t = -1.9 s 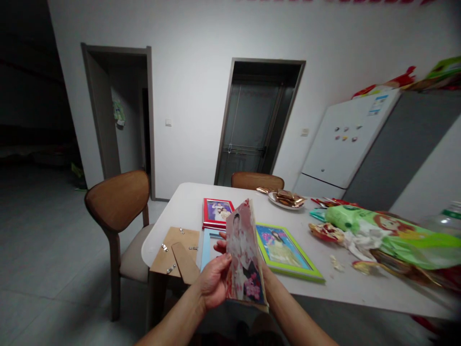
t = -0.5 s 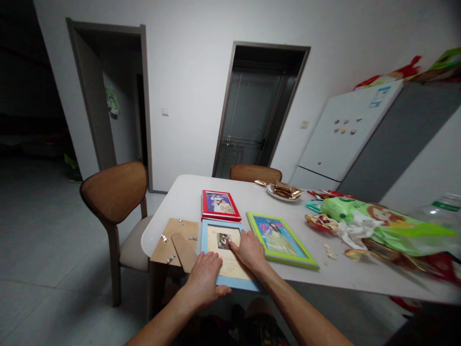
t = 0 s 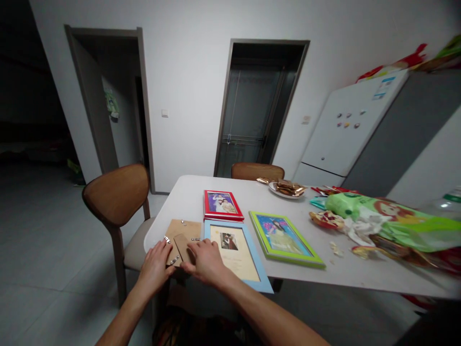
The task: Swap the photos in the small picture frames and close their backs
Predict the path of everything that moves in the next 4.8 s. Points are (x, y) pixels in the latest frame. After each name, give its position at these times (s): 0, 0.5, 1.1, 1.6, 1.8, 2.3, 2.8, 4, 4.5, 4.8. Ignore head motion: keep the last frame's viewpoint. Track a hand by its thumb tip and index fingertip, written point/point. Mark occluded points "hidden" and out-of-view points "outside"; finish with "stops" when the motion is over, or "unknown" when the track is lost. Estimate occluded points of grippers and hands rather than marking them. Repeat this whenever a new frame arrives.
brown backing board with stand: (182, 243) (214, 242) (236, 253) stops
left hand: (169, 265)/(171, 246) (209, 265)/(209, 245) (227, 276)/(226, 263) (229, 292)/(226, 270) (229, 291)/(226, 269) unknown
right hand: (184, 263)/(189, 248) (230, 261)/(222, 243) (249, 272)/(239, 259) (247, 256)/(242, 249) (249, 250)/(246, 249) (248, 244)/(243, 245) (243, 258)/(237, 256) (221, 251)/(214, 250) (226, 235)/(223, 232) (225, 228)/(226, 231)

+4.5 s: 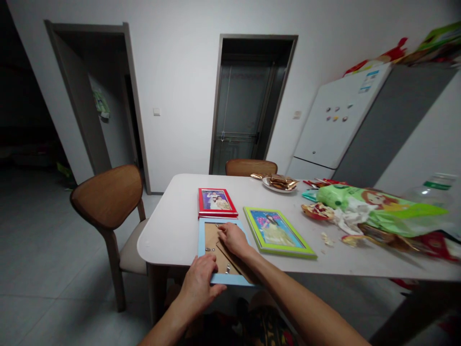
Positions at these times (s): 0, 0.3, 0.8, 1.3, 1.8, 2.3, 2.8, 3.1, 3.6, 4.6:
light blue picture frame: (224, 248) (224, 248) (224, 248) (233, 223) (272, 219) (278, 228) stops
pink wedding photo: hidden hidden hidden hidden (274, 218) (278, 227) stops
brown backing board with stand: (223, 250) (223, 250) (223, 250) (236, 218) hidden hidden hidden hidden hidden hidden
red picture frame: (217, 201) (217, 201) (217, 201) (217, 201) (217, 201) (217, 201) (217, 203) (214, 215) (233, 227) (223, 250)
purple wedding photo: (217, 200) (217, 200) (217, 200) (217, 200) (217, 200) (217, 200) (218, 203) (214, 214) hidden hidden
brown backing board with stand: hidden hidden hidden hidden hidden hidden hidden hidden (230, 226) (223, 248)
left hand: (223, 291)/(219, 274) (222, 291)/(221, 273) (225, 293)/(224, 272) (232, 249)/(231, 239) (258, 232)/(250, 217) (251, 237)/(242, 224) (215, 225)/(211, 224) (209, 223)/(211, 224) (231, 257)/(230, 235) (218, 287)/(219, 264)
right hand: (220, 232)/(217, 230) (220, 226)/(220, 228) (221, 223)/(221, 225) (248, 235)/(241, 236) (289, 223)/(287, 217) (279, 222)/(276, 215) (219, 218)/(217, 213) (217, 235)/(214, 228) (243, 216)/(238, 208) (246, 250)/(241, 246)

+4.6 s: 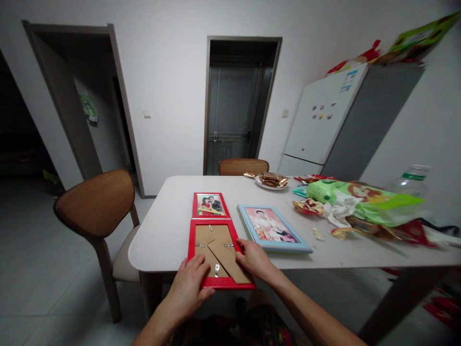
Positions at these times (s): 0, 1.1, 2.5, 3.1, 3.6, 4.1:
left hand: (213, 291)/(213, 268) (212, 293)/(210, 279) (211, 292)/(210, 279) (212, 293)/(210, 279) (213, 292)/(210, 278) (208, 273)/(206, 256)
right hand: (240, 251)/(235, 247) (231, 242)/(228, 241) (201, 241)/(202, 241) (207, 236)/(207, 231) (214, 246)/(213, 237) (224, 253)/(219, 241)

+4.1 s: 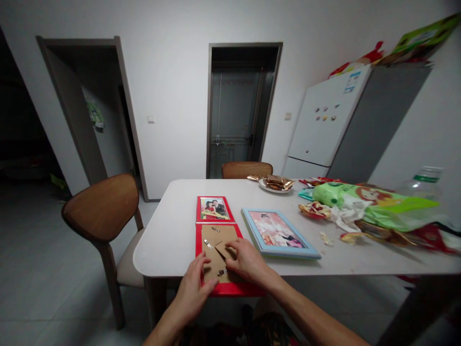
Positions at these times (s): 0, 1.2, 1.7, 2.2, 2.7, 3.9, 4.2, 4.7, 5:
purple wedding photo: hidden (224, 256) (226, 256) (226, 254) (201, 243) (193, 253) (194, 244) (208, 242) (230, 251)
brown backing board with stand: (222, 253) (176, 253) (169, 251) stops
left hand: (214, 280)/(211, 262) (171, 257)/(171, 244) (186, 269)/(191, 259) (207, 274)/(208, 258) (203, 254)/(205, 233) (188, 286)/(195, 262) (190, 276)/(199, 247) (203, 246)/(203, 239) (204, 257)/(200, 242)
right hand: (229, 259)/(224, 247) (243, 253)/(241, 244) (247, 250)/(245, 236) (244, 249)/(245, 233) (242, 244)/(242, 228) (219, 251)/(217, 238) (207, 241)/(207, 221) (221, 242)/(217, 237) (242, 242)/(233, 231)

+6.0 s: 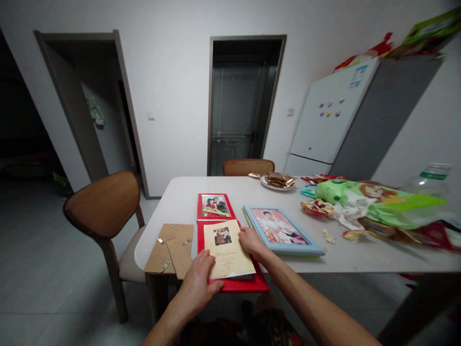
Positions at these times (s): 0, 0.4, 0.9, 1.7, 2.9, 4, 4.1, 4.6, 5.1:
brown backing board with stand: (171, 248) (171, 248) (172, 249) (211, 246) (224, 250) stops
left hand: (219, 284)/(215, 258) (220, 284)/(217, 261) (176, 280)/(179, 252) (209, 273)/(209, 251) (225, 292)/(219, 262) (225, 292)/(219, 263) (225, 293)/(220, 265) (223, 293)/(220, 270) (222, 294)/(217, 274)
right hand: (239, 235)/(233, 235) (237, 237)/(238, 239) (212, 247)/(209, 238) (230, 268)/(220, 245) (236, 247)/(237, 250) (230, 273)/(221, 272) (224, 260)/(214, 255) (212, 249)/(206, 248) (218, 231)/(217, 230)

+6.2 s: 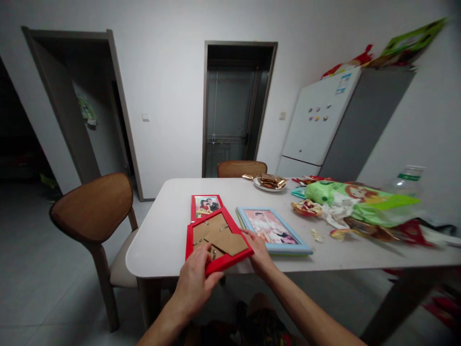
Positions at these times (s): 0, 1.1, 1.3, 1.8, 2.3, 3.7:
red picture frame: (217, 240) (270, 225) stops
red picture frame with couple photo: (207, 206) (207, 206) (207, 206) (209, 207) (215, 218) (205, 242)
left hand: (219, 272)/(216, 254) (255, 241)/(248, 227) (236, 238)/(229, 225) (211, 243)/(208, 230) (212, 252)/(210, 234) (190, 265)/(183, 246)

